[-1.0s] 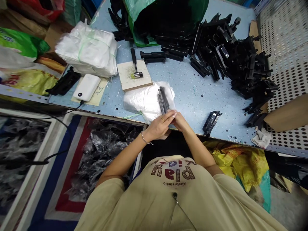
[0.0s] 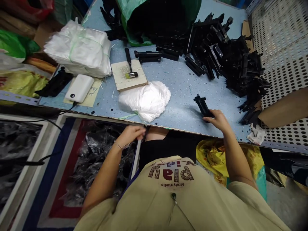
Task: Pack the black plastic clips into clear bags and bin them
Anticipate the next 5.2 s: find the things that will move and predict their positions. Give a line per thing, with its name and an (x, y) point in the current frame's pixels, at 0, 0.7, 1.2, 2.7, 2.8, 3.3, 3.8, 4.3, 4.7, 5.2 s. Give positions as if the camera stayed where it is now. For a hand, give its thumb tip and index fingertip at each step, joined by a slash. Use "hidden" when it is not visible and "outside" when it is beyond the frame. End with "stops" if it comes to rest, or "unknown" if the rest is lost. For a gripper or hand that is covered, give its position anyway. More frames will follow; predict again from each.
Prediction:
black plastic clip: (204, 107) (159, 77) (159, 100) hidden hidden hidden hidden hidden hidden hidden
black plastic clip: (194, 65) (194, 65) (194, 65) (195, 63) (195, 65) (183, 102) (182, 109) (184, 114) stops
black plastic clip: hidden hidden hidden hidden hidden hidden hidden (215, 57) (182, 89) (184, 106)
right hand: (203, 116)/(205, 113) (162, 86)/(160, 89) (163, 105)/(159, 108) (199, 70)/(202, 66) (196, 74)/(197, 74) (190, 112)/(189, 100) (190, 113)/(186, 116) (211, 72)/(210, 74) (195, 101)/(192, 96) (197, 99)/(191, 106)

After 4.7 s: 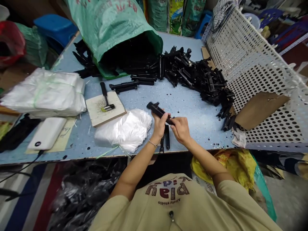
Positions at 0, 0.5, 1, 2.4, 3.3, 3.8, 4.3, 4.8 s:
black plastic clip: (160, 113) (163, 131) (154, 134) hidden hidden (179, 138) stops
black plastic clip: hidden hidden hidden (161, 130) (175, 134) stops
black plastic clip: hidden hidden hidden (201, 115) (177, 138) (166, 133) (155, 138) (165, 132)
black plastic clip: hidden hidden hidden hidden hidden hidden (210, 96) (189, 125)
left hand: (166, 114)/(158, 106) (166, 126)/(162, 115) (155, 130)/(150, 121) (165, 133)/(154, 117) (178, 132)/(178, 122) (167, 129)/(166, 124) (154, 135)/(150, 129) (180, 131)/(176, 119)
right hand: (175, 122)/(172, 117) (173, 123)/(172, 128) (192, 98)/(192, 97) (168, 140)/(168, 145) (184, 135)/(183, 125) (168, 153)/(168, 149) (210, 100)/(211, 96) (196, 126)/(188, 131)

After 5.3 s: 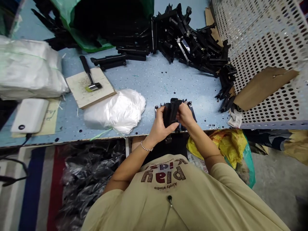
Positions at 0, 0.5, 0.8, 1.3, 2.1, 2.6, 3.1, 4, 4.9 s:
black plastic clip: (159, 113) (159, 113) (159, 113) (159, 113) (159, 113) (159, 113) (159, 113) (159, 113) (158, 119)
black plastic clip: (172, 114) (151, 116) (145, 112) (140, 97) (124, 86) (124, 90) (123, 87) (127, 118) hidden
right hand: (178, 97)/(174, 109) (160, 127)/(161, 131) (150, 127)/(149, 122) (144, 103)/(141, 110) (128, 86)/(125, 95) (126, 90)/(125, 98) (126, 89)/(125, 97) (133, 118)/(125, 126) (155, 123)/(149, 120)

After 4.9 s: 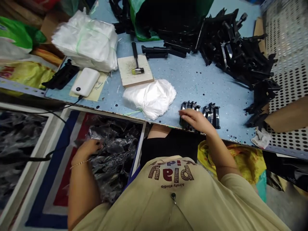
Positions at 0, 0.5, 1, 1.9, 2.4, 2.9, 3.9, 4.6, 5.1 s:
black plastic clip: (194, 109) (194, 109) (194, 109) (194, 109) (194, 109) (192, 110) (172, 74) (176, 80) (171, 83)
black plastic clip: (185, 114) (186, 100) (188, 79) (163, 105) (138, 124) hidden hidden hidden hidden
clear plastic bag: hidden hidden (156, 100) (156, 103) (135, 124) hidden hidden hidden hidden
right hand: (183, 116)/(177, 113) (193, 98)/(186, 94) (188, 93)/(187, 92) (165, 103)/(160, 112) (183, 122)/(173, 117) (187, 105)/(185, 99) (176, 80)/(171, 82) (180, 84)/(174, 85) (174, 86)/(170, 89)

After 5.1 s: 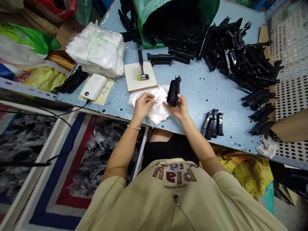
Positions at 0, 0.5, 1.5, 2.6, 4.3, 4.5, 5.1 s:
black plastic clip: (209, 124) (209, 124) (209, 124) (209, 124) (196, 122) (192, 115) (179, 86)
black plastic clip: (174, 91) (177, 85) (170, 88) (165, 108) hidden hidden hidden
left hand: (152, 101)/(152, 98) (160, 105)/(159, 105) (154, 102)/(151, 102) (151, 113)/(159, 99) (146, 129)/(143, 126) (160, 106)/(160, 105) (161, 100)/(161, 101)
right hand: (177, 92)/(173, 94) (180, 86)/(176, 88) (172, 90)/(170, 93) (167, 103)/(159, 110) (197, 131)/(202, 122) (191, 125)/(192, 120) (180, 94)/(176, 95)

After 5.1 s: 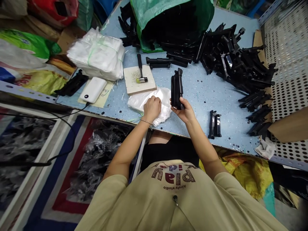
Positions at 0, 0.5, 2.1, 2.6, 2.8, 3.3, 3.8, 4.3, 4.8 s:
black plastic clip: (215, 124) (215, 124) (215, 124) (215, 123) (214, 124) (191, 102) (171, 81) (169, 87) (169, 88)
black plastic clip: (177, 89) (175, 83) (177, 110) hidden hidden hidden hidden hidden hidden
clear plastic bag: hidden (158, 107) (176, 105) hidden hidden hidden hidden hidden hidden
left hand: (160, 103)/(160, 103) (159, 101)/(158, 103) (172, 130)/(177, 117) unknown
right hand: (178, 96)/(175, 98) (179, 88)/(174, 91) (171, 121)/(172, 116) (205, 125)/(214, 117) (208, 132)/(220, 125) (190, 114)/(189, 113) (173, 88)/(170, 92) (168, 93)/(167, 95) (167, 93)/(168, 96)

